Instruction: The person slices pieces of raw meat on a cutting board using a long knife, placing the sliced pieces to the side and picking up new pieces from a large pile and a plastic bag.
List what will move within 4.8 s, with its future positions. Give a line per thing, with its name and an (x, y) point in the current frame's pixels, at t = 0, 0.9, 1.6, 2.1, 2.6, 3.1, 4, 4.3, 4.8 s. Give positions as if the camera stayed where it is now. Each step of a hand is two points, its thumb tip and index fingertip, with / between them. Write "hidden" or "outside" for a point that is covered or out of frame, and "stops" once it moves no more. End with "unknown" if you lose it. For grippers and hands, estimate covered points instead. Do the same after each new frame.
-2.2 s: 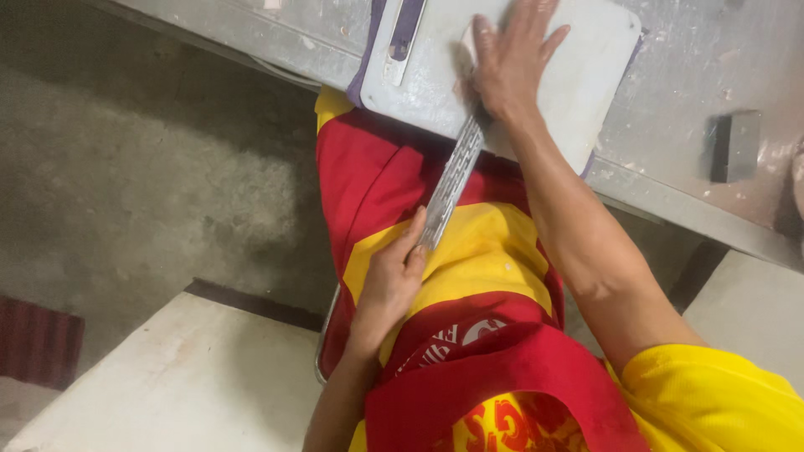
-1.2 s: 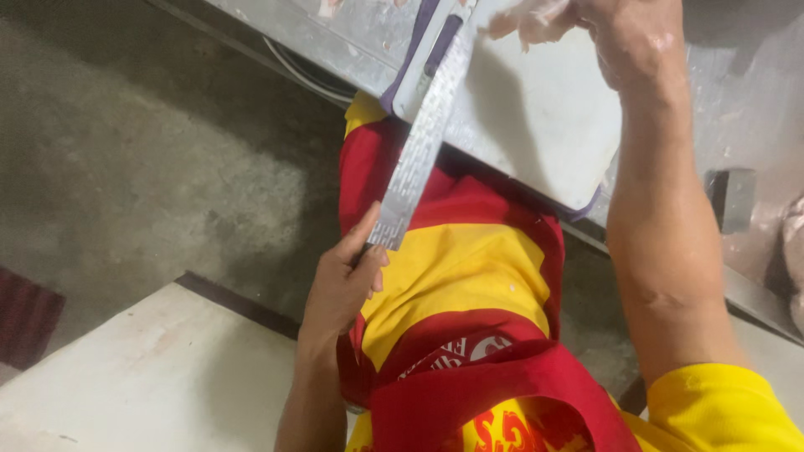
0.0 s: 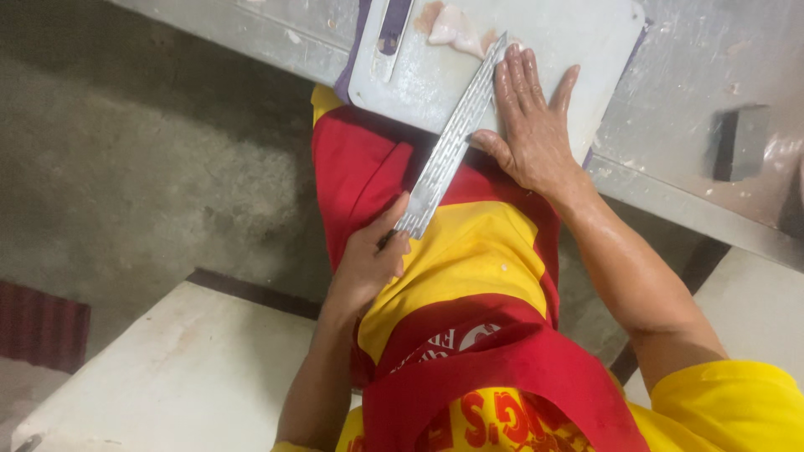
long steel knife: (446, 156) (468, 127) (441, 205) (396, 153) (402, 146) (335, 151) (421, 130) (423, 123) (441, 72)
fatty raw meat piece: (467, 34) (469, 30) (504, 52) (522, 63) hidden hidden hidden hidden hidden
small pale meat piece: hidden hidden hidden hidden hidden outside (470, 24) (465, 21) hidden
left hand: (406, 232)/(407, 191) (434, 186)/(435, 146) (383, 282)/(388, 241) (375, 241)/(372, 197) (383, 236)/(376, 195) (346, 241)/(329, 203) (398, 221)/(391, 176) (401, 212)/(397, 167) (427, 140)/(417, 96)
right hand: (473, 136)/(504, 65) (481, 54)/outside (590, 55)/(639, 18) (523, 41)/(535, 32) outside outside (486, 89)/(482, 33) (461, 105)/(467, 39) (452, 110)/(466, 41)

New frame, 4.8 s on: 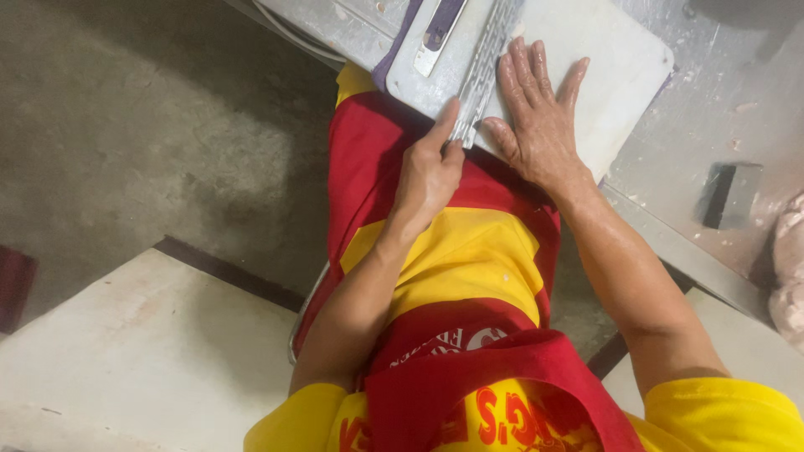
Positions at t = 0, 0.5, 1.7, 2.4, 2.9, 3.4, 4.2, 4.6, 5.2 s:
long steel knife: (481, 78) (468, 142) (472, 193) (480, 201) (462, 225) (417, 170) (438, 136) (444, 136) (425, 131)
small pale meat piece: hidden hidden (538, 98) (554, 122) (559, 111) hidden hidden hidden hidden
left hand: (455, 140)/(452, 97) (434, 212)/(434, 170) (415, 263)/(425, 220) (414, 272)/(425, 224) (396, 280)/(409, 245) (373, 255)/(378, 212) (401, 215)/(401, 173) (402, 211)/(406, 170) (392, 208)/(394, 166)
right hand: (484, 115)/(505, 54) (472, 112)/(507, 47) (581, 89)/(616, 73) (575, 112)/(577, 114) (561, 126)/(568, 125) outside outside outside outside

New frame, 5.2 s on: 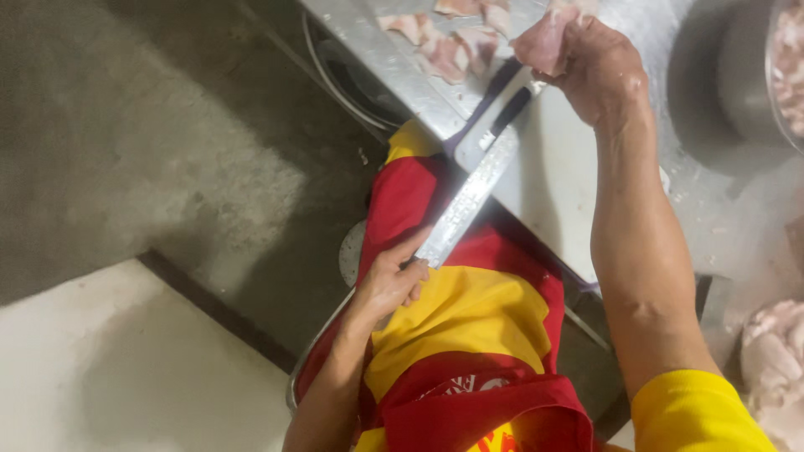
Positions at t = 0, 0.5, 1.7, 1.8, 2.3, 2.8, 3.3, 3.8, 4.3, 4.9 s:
long steel knife: (465, 203) (475, 190) (498, 191) (488, 184) (474, 175) (550, 208) (529, 226) (510, 241) (567, 199) (530, 235)
pink raw meat piece: (543, 41) (553, 167) (542, 159) (544, 159) (564, 202) (581, 202) (591, 199) (594, 205) (594, 204) (616, 214)
left hand: (423, 264)/(430, 227) (432, 266)/(434, 228) (461, 251)/(461, 213) (453, 252)/(451, 215) (440, 253)/(437, 216) (499, 258)/(508, 222) (476, 278)/(482, 242) (455, 290)/(462, 256) (524, 246)/(532, 215) (484, 268)/(495, 239)
right hand: (577, 24)/(553, 31) (592, 164)/(596, 153) (556, 174)/(565, 150) (554, 156)/(558, 141) (703, 132)/(696, 126) (542, 232)/(575, 198) (538, 234)/(573, 196) (532, 236)/(571, 198) (549, 218)/(589, 185) (565, 183)/(612, 172)

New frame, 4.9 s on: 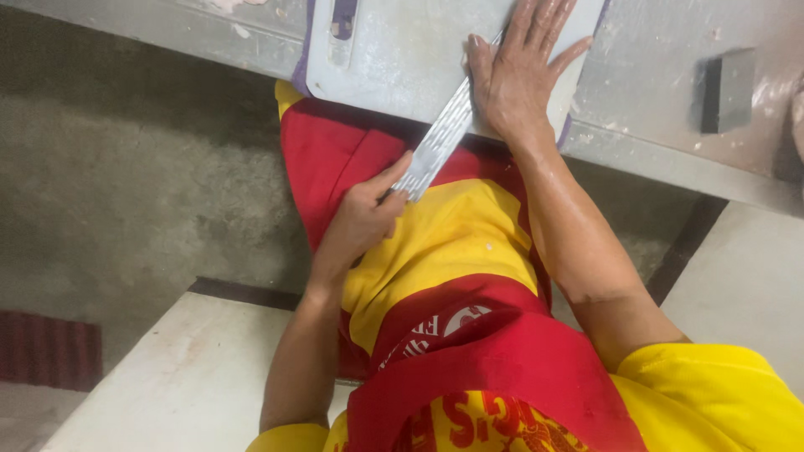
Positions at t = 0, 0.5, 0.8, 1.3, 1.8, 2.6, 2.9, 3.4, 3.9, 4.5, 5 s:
long steel knife: (443, 133) (426, 190) (413, 199) (383, 133) (378, 138) (354, 107) (383, 101) (384, 121) (391, 131) (405, 90) (404, 146)
pink raw meat piece: (491, 68) (510, 72) (510, 72) outside hidden hidden hidden hidden hidden hidden hidden
triangular raw meat piece: hidden hidden hidden outside outside (434, 29) (426, 11) (428, 12) (408, 28) stops
left hand: (403, 195)/(409, 156) (363, 272)/(372, 229) (360, 282)/(366, 239) (365, 219)/(355, 178) (364, 209)/(358, 167) (350, 210)/(340, 169) (371, 198)/(360, 155) (371, 212)/(356, 169) (368, 220)/(361, 175) (389, 160)/(384, 115) (374, 226)/(376, 184)
right hand: (476, 40)/outside (523, 50)/(582, 6) (577, 73)/(613, 42) outside outside (485, 23)/(456, 4) (423, 90)/(422, 19) (408, 99)/(424, 20) (410, 95)/(428, 12) (397, 23)/outside (411, 3)/outside

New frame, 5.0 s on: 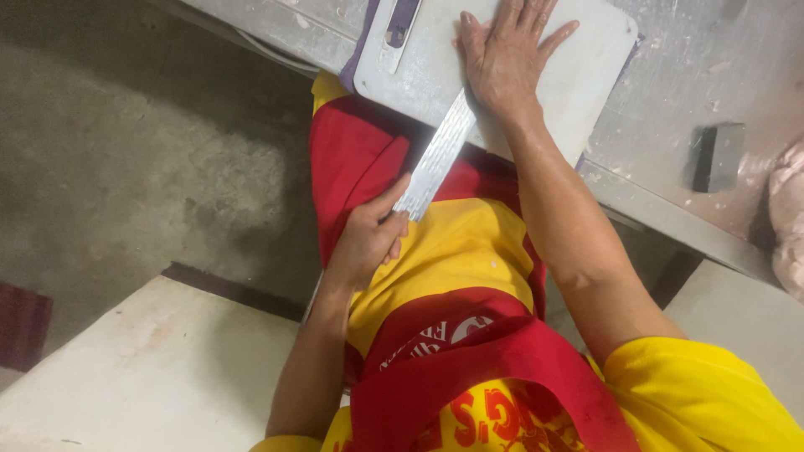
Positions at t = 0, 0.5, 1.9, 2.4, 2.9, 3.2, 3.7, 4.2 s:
long steel knife: (443, 148) (448, 156) (479, 126) (503, 103) (469, 169) (459, 205) (382, 126) (408, 130)
triangular raw meat piece: (465, 44) (481, 50) (481, 50) (481, 50) (481, 50) (481, 50) (479, 53) hidden
left hand: (404, 219)/(409, 180) (403, 236)/(404, 190) (429, 193)/(434, 153) (462, 160)/(465, 124) (420, 228)/(426, 191) (396, 269)/(407, 230) (361, 225)/(356, 183) (381, 217)/(378, 177)
right hand: (465, 23)/outside (528, 43)/(538, 35) (492, 148)/(524, 85) (492, 149)/(523, 85) (493, 131)/(529, 78) (581, 93)/(582, 85) (495, 57)/(504, 43) outside

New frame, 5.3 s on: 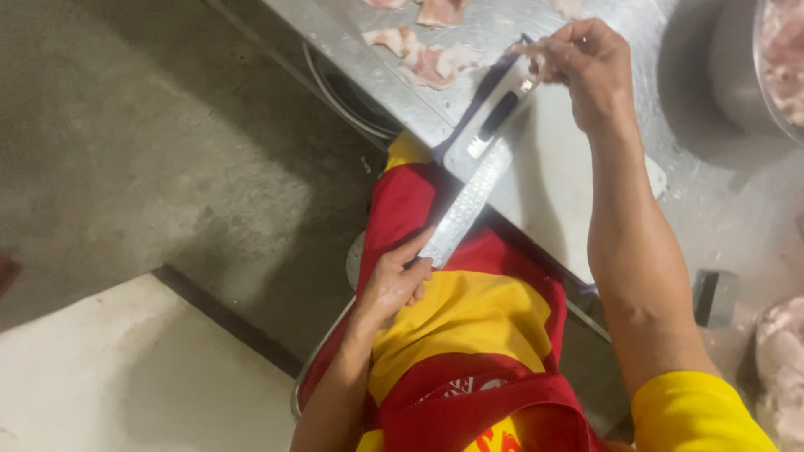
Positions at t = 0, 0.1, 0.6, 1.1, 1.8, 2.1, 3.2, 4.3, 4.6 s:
long steel knife: (466, 203) (467, 201) (504, 189) (521, 192) (514, 203) (534, 186) (472, 232) (475, 211) (480, 209)
thin raw meat strip: (536, 58) (554, 107) (560, 151) (552, 140) (553, 141) (553, 141) (576, 158) hidden hidden
small pink and white meat piece: (459, 59) (459, 59) hidden hidden hidden hidden hidden (465, 59) (554, 62)
left hand: (429, 263)/(433, 229) (429, 265)/(431, 230) (457, 260)/(457, 224) (472, 254)/(479, 217) (471, 260)/(475, 223) (489, 245)/(493, 210) (419, 297)/(423, 261) (440, 267)/(444, 234) (442, 270)/(446, 234)
right hand: (548, 48)/(554, 47) (568, 97)/(570, 96) (569, 178)/(574, 156) (536, 210)/(552, 172) (533, 213)/(551, 172) (531, 211)/(554, 171) (591, 168)/(592, 168) (466, 66)/(467, 49) (561, 52)/(560, 55)

